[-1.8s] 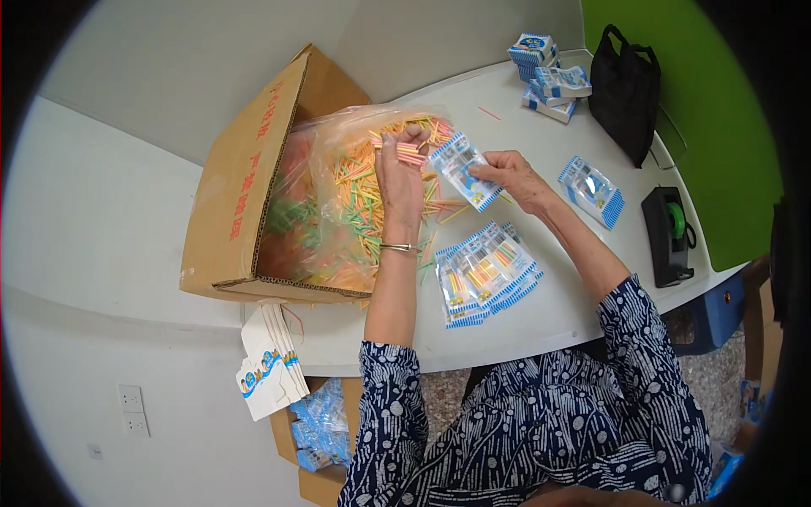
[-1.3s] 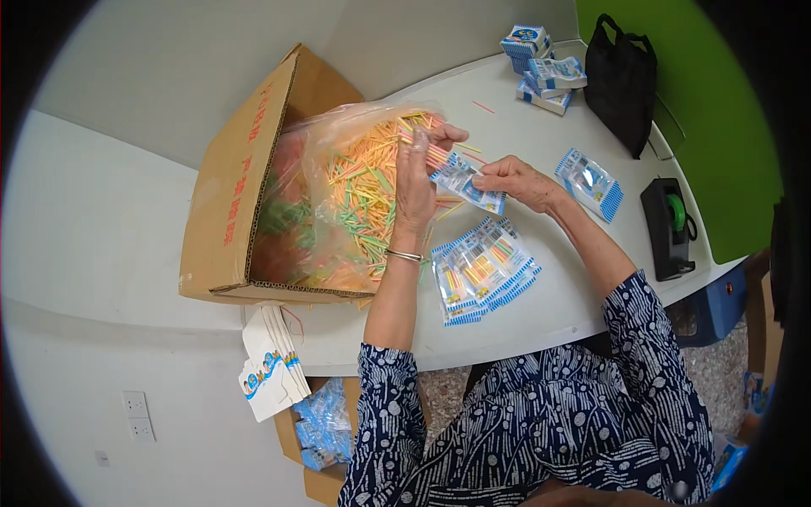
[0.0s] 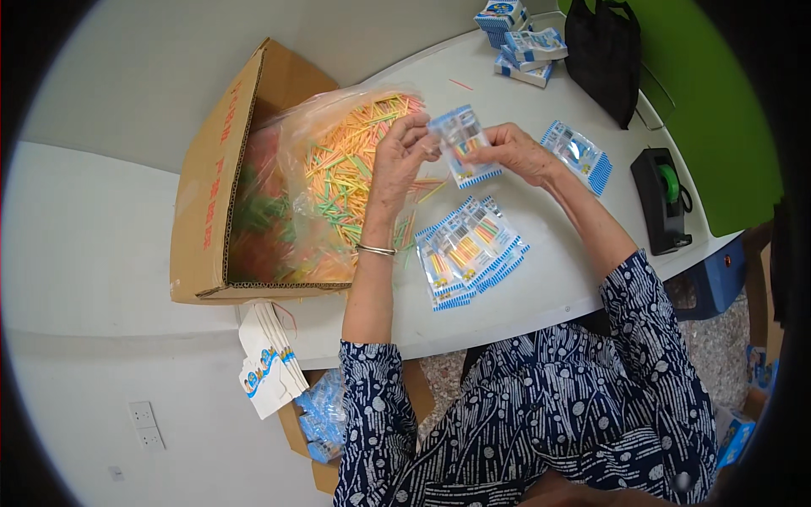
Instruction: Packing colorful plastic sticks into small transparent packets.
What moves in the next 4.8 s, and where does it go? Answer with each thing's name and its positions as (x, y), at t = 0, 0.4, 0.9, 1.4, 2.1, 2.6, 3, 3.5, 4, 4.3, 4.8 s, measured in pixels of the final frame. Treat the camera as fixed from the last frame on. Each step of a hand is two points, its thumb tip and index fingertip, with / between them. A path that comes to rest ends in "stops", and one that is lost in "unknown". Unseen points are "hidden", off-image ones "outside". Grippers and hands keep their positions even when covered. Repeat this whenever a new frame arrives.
small clear packet with blue edges: (464, 146) (477, 139) (465, 160) (462, 178) (463, 177) (460, 190) (472, 201) (478, 206) (466, 247) stops
small clear packet with blue edges: (575, 155) (575, 155) (575, 155) (575, 155) (575, 155) (575, 155) (575, 155) (575, 155) (568, 149) (550, 137) (495, 186)
bunch of colorful plastic sticks: (470, 151) (481, 145) (469, 165) (466, 184) (462, 183) (460, 198) (471, 207) (479, 210) (466, 252) (466, 252) hidden
left hand: (435, 143)/(428, 122) (431, 181)/(429, 176) (395, 129)/(384, 119) (410, 121)/(388, 107) (436, 153)/(431, 143) (459, 172)/(449, 155) (468, 180)/(459, 162) (469, 184)/(462, 166) (470, 218)/(458, 192) (486, 179)/(471, 157) (481, 173)/(480, 169)
right hand: (467, 160)/(461, 158) (480, 149)/(484, 155) (471, 167)/(473, 174) (471, 190)/(466, 185) (468, 184)/(461, 183) (468, 199)/(462, 198) (473, 213)/(472, 215) (480, 217)/(477, 220) (578, 144)/(586, 138) (566, 139)/(568, 128) (503, 177)/(507, 177)

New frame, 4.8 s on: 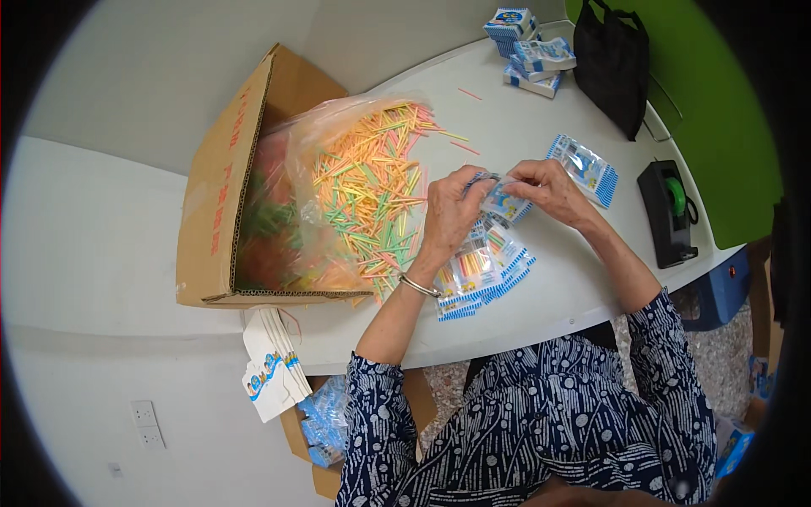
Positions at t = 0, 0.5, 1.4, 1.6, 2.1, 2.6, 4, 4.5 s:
small clear packet with blue edges: (502, 199) (486, 190) (485, 187) (486, 187) (487, 187) (483, 189) (398, 136) (440, 179)
bunch of colorful plastic sticks: hidden hidden hidden hidden hidden (348, 161) (379, 160) (370, 149)
left hand: (487, 185)/(487, 181) (470, 171)/(464, 172) (389, 141)/(375, 137) (387, 146)/(374, 143) (384, 143)/(373, 144) (377, 147)/(366, 148) (365, 148)/(374, 147) (346, 134)/(363, 132)
right hand: (509, 189)/(513, 189) (499, 187)/(509, 198) (497, 185)/(506, 199) (496, 185)/(504, 197) (498, 186)/(505, 199) (495, 187)/(504, 198) (413, 134)/(407, 136) (454, 177)/(455, 186)

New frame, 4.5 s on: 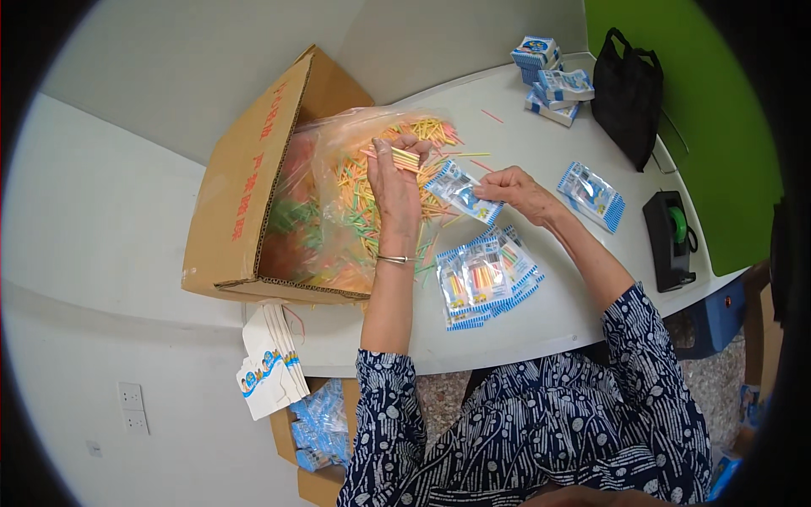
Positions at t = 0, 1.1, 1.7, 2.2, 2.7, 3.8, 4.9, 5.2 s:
small clear packet with blue edges: (464, 191) (470, 205) (473, 200) (503, 188) (501, 217) (491, 253) (500, 270) (509, 273)
bunch of colorful plastic sticks: (398, 157) (476, 214) (478, 208) (506, 194) (503, 224) (493, 262) (498, 279) (508, 282)
single pink plastic stick: hidden hidden (526, 309) (527, 321) (458, 177) hidden hidden hidden
left hand: (377, 140)/(392, 140) (457, 187)/(456, 173) (466, 191)/(454, 169) (516, 341)/(526, 322) (473, 206)/(470, 180) (487, 244)/(474, 201) (486, 277)/(463, 258) (493, 271)/(476, 253)
right hand: (475, 192)/(474, 201) (485, 205)/(473, 204) (472, 214)/(472, 220) (503, 194)/(509, 207) (505, 221)/(500, 230) (496, 249)/(495, 262) (497, 254)/(513, 234) (511, 262)/(516, 241)

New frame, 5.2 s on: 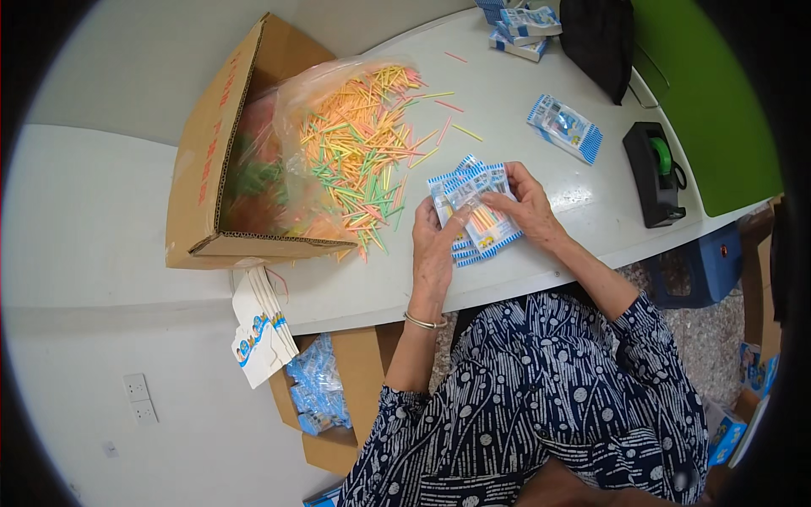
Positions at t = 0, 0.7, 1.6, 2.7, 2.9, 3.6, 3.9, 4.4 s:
stack of filled blue-edged packets: (475, 212) (486, 206) (482, 194) (389, 290) (306, 397) (320, 418) stops
left hand: (466, 209)/(449, 192) (487, 213)/(452, 176) (491, 215)/(432, 165) (421, 280)/(391, 256) (305, 394)/(286, 391) (329, 406)/(314, 403) (327, 410)/(313, 406) (319, 415)/(305, 412)
right hand: (484, 198)/(490, 177) (488, 201)/(490, 152) (497, 244)/(492, 161) (514, 247)/(489, 161) (521, 228)/(497, 158) (525, 193)/(507, 134) (526, 175)/(511, 123) (511, 162)/(495, 118)

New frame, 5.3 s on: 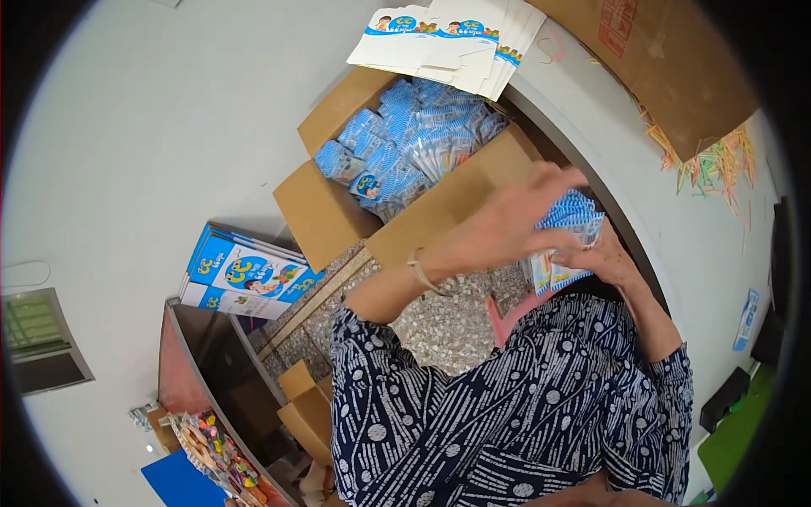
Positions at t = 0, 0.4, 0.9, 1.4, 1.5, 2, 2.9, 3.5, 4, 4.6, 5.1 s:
stack of filled blue-edged packets: (565, 240) (615, 234) (625, 237) (625, 238) (626, 237) (624, 239) (622, 236) (604, 225) (523, 259) (503, 255) (344, 176)
left hand: (566, 227)/(573, 174) (372, 201)/(362, 192) (373, 188)/(371, 178) (349, 171)/(345, 155) (347, 165)/(344, 147) (340, 165)/(334, 144) (340, 168)/(327, 153) (358, 154)/(333, 134) (514, 281)/(528, 217) (492, 269)/(491, 219) (343, 178)/(328, 160)
right hand: (559, 262)/(553, 227) (612, 260)/(609, 220) (622, 257)/(622, 218) (624, 258)/(625, 221) (625, 257)/(625, 221) (626, 258)/(626, 222) (622, 254)/(621, 218) (604, 243)/(602, 208) (526, 280)/(522, 232) (504, 281)/(504, 178) (553, 248)/(564, 175)

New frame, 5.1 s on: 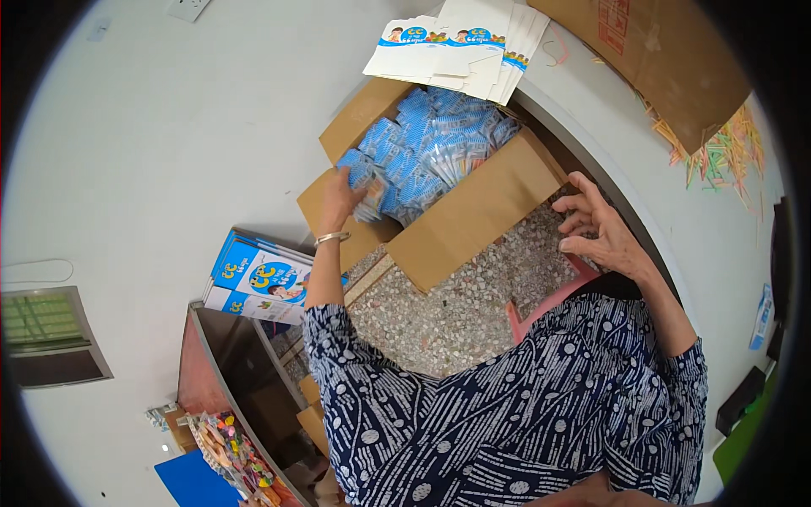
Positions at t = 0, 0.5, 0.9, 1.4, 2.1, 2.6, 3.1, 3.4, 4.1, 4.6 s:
small clear packet with blue edges: (762, 317) (762, 317) (762, 317) (762, 317) (749, 304) (756, 291) (750, 269) (743, 261) stops
stack of filled blue-edged packets: (364, 184) (365, 178) (362, 179) (376, 171) hidden hidden hidden hidden hidden hidden
left hand: (362, 185)/(347, 169) (375, 183)/(362, 166) (382, 188)/(362, 157) (381, 160)/(373, 143) (684, 310)/(703, 301) (751, 272)/(751, 262) (743, 244)/(742, 240) (737, 232)/(732, 225) (711, 133)/(704, 114) (707, 120)/(701, 109)
right hand: (562, 245)/(571, 174) (585, 233)/(593, 175) (604, 233)/(613, 171) (719, 253)/(735, 217) (748, 311)/(750, 315) (749, 291)/(755, 286) (742, 267)/(738, 262) (736, 260)/(727, 266) stops

